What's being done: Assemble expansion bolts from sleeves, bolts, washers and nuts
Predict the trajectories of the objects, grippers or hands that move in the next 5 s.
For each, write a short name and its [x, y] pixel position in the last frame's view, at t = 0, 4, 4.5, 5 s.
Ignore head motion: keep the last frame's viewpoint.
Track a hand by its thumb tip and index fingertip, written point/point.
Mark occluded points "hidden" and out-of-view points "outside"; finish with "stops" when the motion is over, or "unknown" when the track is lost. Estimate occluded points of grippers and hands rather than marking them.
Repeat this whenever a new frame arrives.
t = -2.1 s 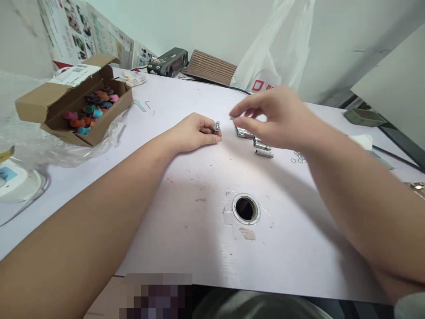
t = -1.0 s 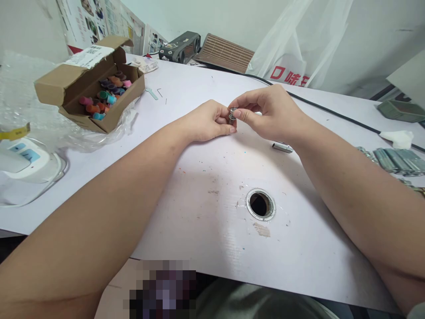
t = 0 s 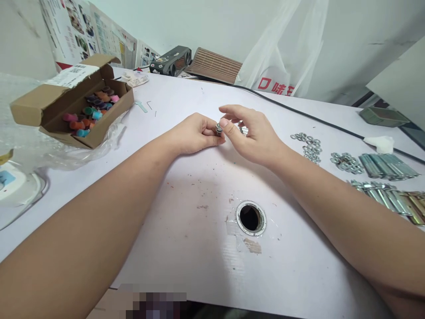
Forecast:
steel expansion bolt with tarnished sleeve: [218, 130] [346, 190] stops
left hand: [227, 145]/[220, 145] [222, 132]/[217, 142] [223, 134]/[218, 144] [228, 139]/[234, 136]
right hand: [215, 121]/[219, 131] [339, 160]/[354, 186] unknown

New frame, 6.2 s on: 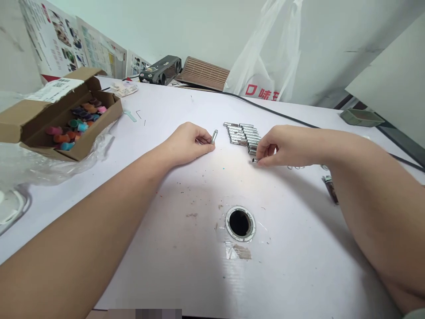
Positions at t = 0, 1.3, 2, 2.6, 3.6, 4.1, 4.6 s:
silver threaded bolt: [214, 137] [208, 145] [209, 138] stops
silver metal sleeve: [259, 160] [210, 137] [208, 141] [209, 141] hidden hidden [208, 140]
thin metal washer: hidden hidden hidden hidden hidden [292, 153] [269, 145]
right hand: [260, 166]/[262, 164] [206, 151]/[209, 141] [295, 148]/[305, 153] [292, 148]/[304, 154] [298, 148]/[301, 154] [295, 154]/[294, 158] unknown

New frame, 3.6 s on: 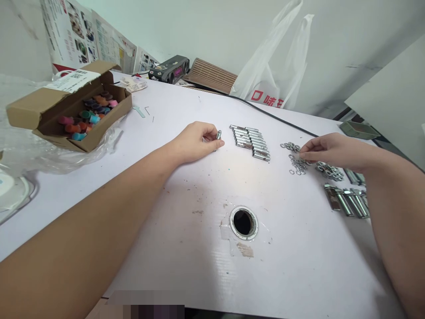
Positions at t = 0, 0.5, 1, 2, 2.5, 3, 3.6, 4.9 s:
thin metal washer: hidden [293, 158] [273, 149] [218, 124] [217, 137] stops
left hand: [224, 144]/[216, 146] [224, 145]/[216, 145] [223, 144]/[216, 145] [223, 147]/[219, 146] [224, 147]/[221, 146] [224, 148]/[219, 147] [223, 149]/[220, 148] [222, 153]/[219, 151]

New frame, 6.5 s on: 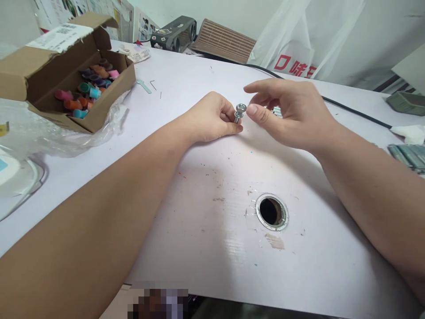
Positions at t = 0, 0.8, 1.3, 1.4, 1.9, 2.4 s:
right hand: [242, 112]/[244, 112] [239, 104]/[254, 127] [255, 91]/[272, 133] [244, 110]/[245, 115] [232, 115]/[239, 103] unknown

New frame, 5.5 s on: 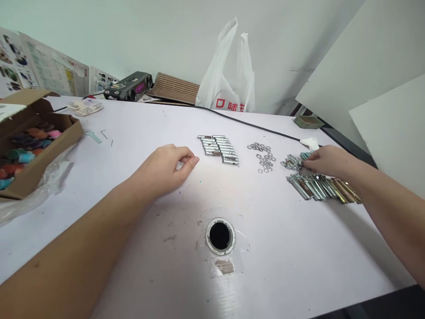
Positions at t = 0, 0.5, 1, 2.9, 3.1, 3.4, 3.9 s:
silver threaded bolt: hidden [306, 157] [300, 134] [180, 144] [177, 144] [178, 145] [184, 148]
left hand: [196, 158]/[194, 164] [195, 158]/[194, 163] [199, 158]/[197, 164] [184, 148]/[181, 148] [185, 148]/[181, 148] [185, 149]/[181, 150] [188, 155]/[183, 163]

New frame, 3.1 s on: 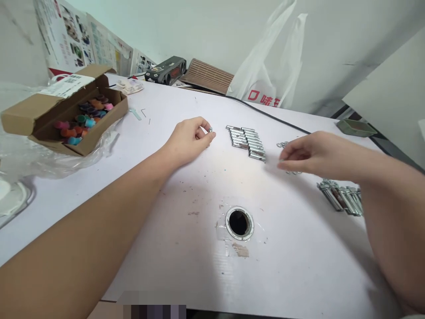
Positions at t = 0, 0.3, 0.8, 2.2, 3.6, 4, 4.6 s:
silver threaded bolt: [209, 131] [209, 132] [214, 136] [220, 139] stops
silver metal sleeve: [257, 158] [257, 158] [257, 158] [260, 157] [226, 134] [235, 149] [235, 161]
left hand: [216, 136]/[211, 135] [215, 137]/[211, 137] [217, 143]/[211, 150] [223, 148]/[215, 152] stops

